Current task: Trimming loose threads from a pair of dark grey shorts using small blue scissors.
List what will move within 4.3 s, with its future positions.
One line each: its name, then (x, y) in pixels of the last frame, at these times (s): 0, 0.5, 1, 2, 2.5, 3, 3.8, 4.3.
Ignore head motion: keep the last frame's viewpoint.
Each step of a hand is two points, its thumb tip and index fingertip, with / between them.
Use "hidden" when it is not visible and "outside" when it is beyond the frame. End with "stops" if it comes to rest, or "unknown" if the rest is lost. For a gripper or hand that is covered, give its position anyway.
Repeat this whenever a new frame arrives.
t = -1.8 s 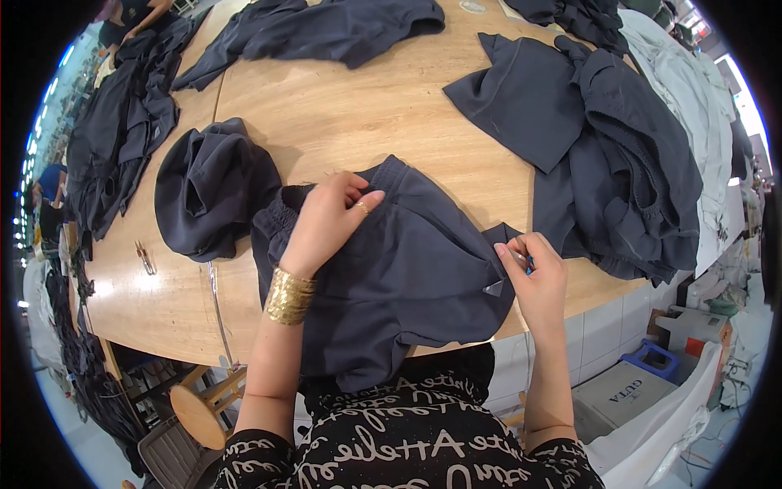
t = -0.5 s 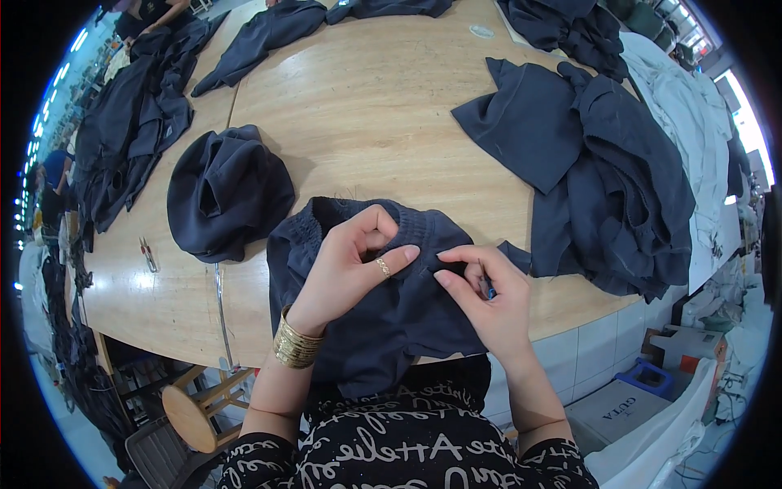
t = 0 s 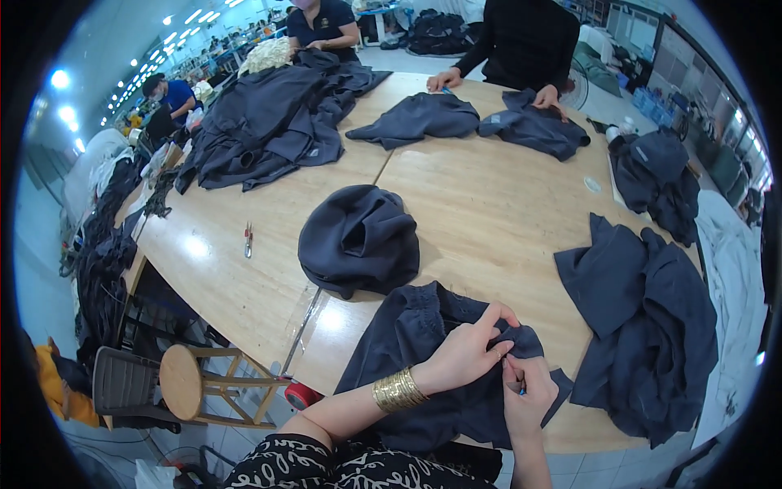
dark grey shorts: (434, 361) (439, 374) (436, 376) (432, 363) (447, 383) stops
small blue scissors: (520, 386) (550, 386) (545, 376) (526, 384) (566, 386) (536, 381) (525, 374) (536, 381)
left hand: (509, 343)/(510, 318) (502, 355)/(514, 343) (510, 365)/(527, 346) (505, 376)/(520, 359) (499, 368)/(512, 348) (504, 360)/(505, 352) (506, 352)/(501, 350) (505, 355)/(514, 342)
right hand: (508, 363)/(513, 362) (532, 371)/(532, 375) (518, 366)/(526, 368) (514, 373)/(526, 374) (542, 372)/(547, 365) (521, 381)/(536, 367) (512, 375)/(530, 367) (510, 371)/(523, 368)

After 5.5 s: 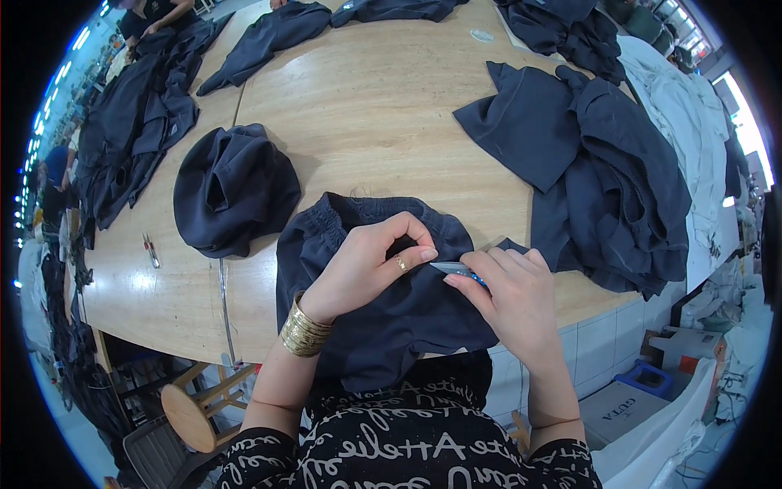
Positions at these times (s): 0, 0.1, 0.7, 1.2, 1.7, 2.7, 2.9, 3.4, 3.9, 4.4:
dark grey shorts: (389, 306) (385, 305) (361, 294) (376, 295) (380, 284) (409, 132) (403, 158) (399, 173) (398, 183) (393, 197)
small blue scissors: (464, 271) (471, 266) (437, 282) (396, 268) (441, 255) (612, 136) (529, 217) (441, 252) (454, 253) (492, 272)
left hand: (430, 252)/(423, 247) (416, 241)/(409, 237) (284, 264)/(283, 254) (336, 302)/(331, 291) (198, 289)/(197, 294) (209, 145)/(221, 123) (257, 214)/(274, 195) (351, 266)/(350, 226) (320, 258)/(310, 225) (298, 246)/(281, 222)
right hand: (452, 283)/(471, 265) (451, 279)/(471, 258) (430, 274)/(422, 253) (396, 268)/(388, 253) (436, 254)/(430, 239) (579, 130)/(579, 114) (533, 221)/(521, 201) (445, 251)/(441, 227) (460, 252)/(465, 227) (492, 266)/(490, 242)

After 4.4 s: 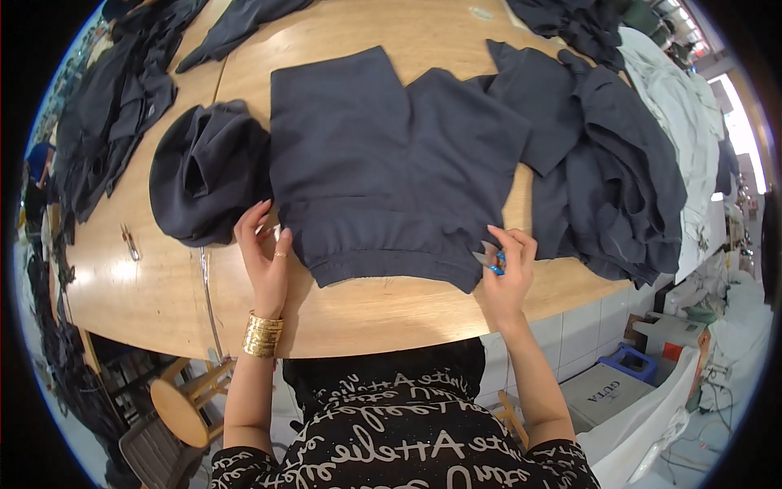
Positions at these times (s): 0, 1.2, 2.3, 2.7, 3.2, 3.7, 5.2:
small blue scissors: (492, 259) (471, 242) (434, 206) (369, 203) (339, 203) (331, 204) (438, 258)
left hand: (287, 230)/(268, 204) (398, 209)/(397, 203) (383, 242)/(381, 238) (307, 210)/(308, 198) (307, 202)/(305, 197) (306, 199)/(307, 197) (391, 262)/(392, 242)
right hand: (492, 252)/(492, 229) (460, 244)/(455, 223) (423, 209)/(441, 203) (356, 209)/(369, 201) (331, 208)/(348, 199) (324, 210)/(339, 200) (427, 263)/(435, 248)

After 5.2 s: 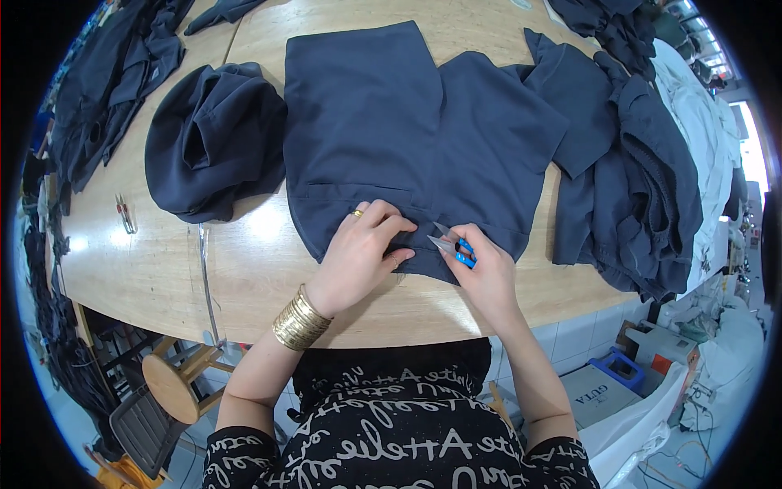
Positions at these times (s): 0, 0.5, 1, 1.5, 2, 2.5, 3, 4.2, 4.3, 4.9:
dark grey shorts: (415, 153) (425, 147) (424, 145) (430, 152) (428, 158) (424, 158) (423, 160) (419, 171) (420, 169) (420, 178)
small blue scissors: (456, 248) (429, 248) (415, 226) (470, 222) (475, 236) (470, 245) (463, 248) (489, 254) (496, 257) (498, 266)
left hand: (406, 249)/(409, 228) (394, 241)/(395, 237) (391, 248)/(393, 228) (424, 228)/(421, 219) (424, 226)/(421, 230) (427, 222)/(422, 228) (428, 224)/(423, 220) (401, 239)/(419, 231) (410, 242)/(420, 231) (436, 267)/(437, 243)
right hand: (443, 253)/(454, 238) (420, 244)/(426, 225) (419, 231)/(421, 218) (441, 215)/(444, 208) (439, 228)/(453, 217) (451, 255)/(475, 238) (446, 256)/(470, 240) (446, 252)/(453, 249) (450, 254)/(459, 248) (465, 267)/(488, 246)

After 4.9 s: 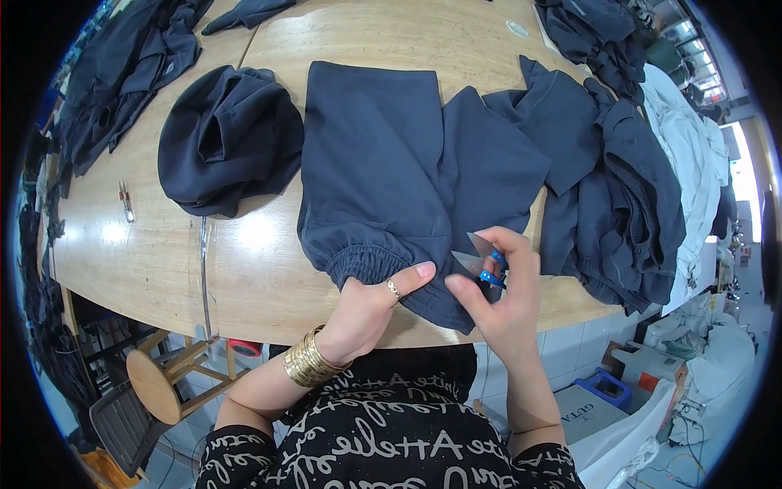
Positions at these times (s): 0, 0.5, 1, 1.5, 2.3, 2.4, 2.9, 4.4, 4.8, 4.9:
small blue scissors: (485, 267) (473, 294) (474, 293) (468, 292) (496, 275) (492, 295) (482, 331) (461, 327) (524, 325) (497, 319)
left hand: (428, 267)/(430, 248) (426, 266)/(437, 260) (424, 263)/(436, 255) (424, 262)/(437, 260) (399, 254)/(423, 266) (395, 255)/(417, 273) (394, 255)/(410, 273) (406, 256)/(423, 265) (408, 248)/(423, 261) (412, 256)/(425, 270)
right hand: (455, 267)/(476, 249) (458, 302)/(483, 281) (457, 302)/(482, 281) (455, 298)/(479, 281) (454, 275)/(468, 252) (453, 281)/(457, 257) (436, 322)/(438, 306) (442, 302)/(436, 285) (467, 323)/(476, 321) (444, 311)/(454, 292)

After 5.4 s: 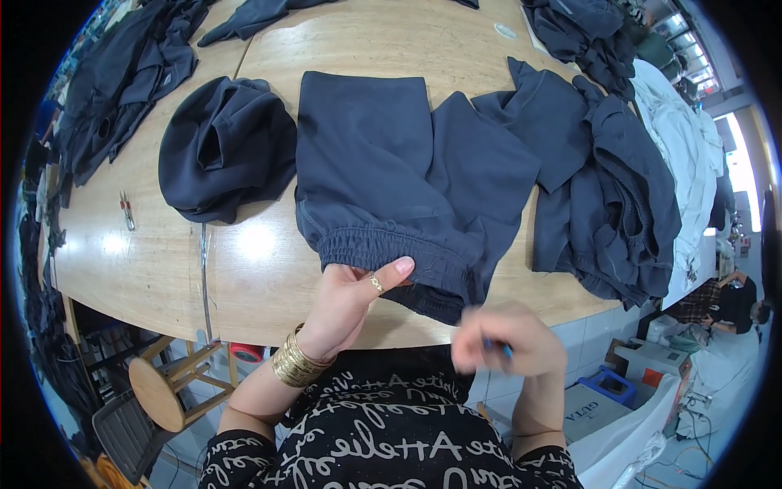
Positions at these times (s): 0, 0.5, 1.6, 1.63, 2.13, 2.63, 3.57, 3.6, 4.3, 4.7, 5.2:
small blue scissors: (495, 348) (466, 323) (502, 315) (495, 316) (473, 322) (468, 320) (505, 305) (502, 307) (475, 280) (486, 292) (480, 281)
left hand: (402, 261)/(407, 246) (415, 268)/(427, 273) (416, 272)/(420, 270) (417, 273)/(420, 271) (413, 278)/(406, 294) (413, 274)/(407, 294) (412, 268)/(418, 268) (414, 269)/(419, 268) (409, 269)/(410, 247) (410, 272)/(413, 259) (408, 270)/(415, 260)
right hand: (473, 344)/(467, 344) (435, 297)/(432, 279) (453, 314)/(457, 299) (450, 308)/(456, 293) (442, 330)/(449, 315) (431, 325)/(443, 314) (463, 290)/(468, 279) (461, 290)/(466, 279) (460, 285)/(474, 266) (482, 280)/(484, 261) (462, 286)/(480, 268)

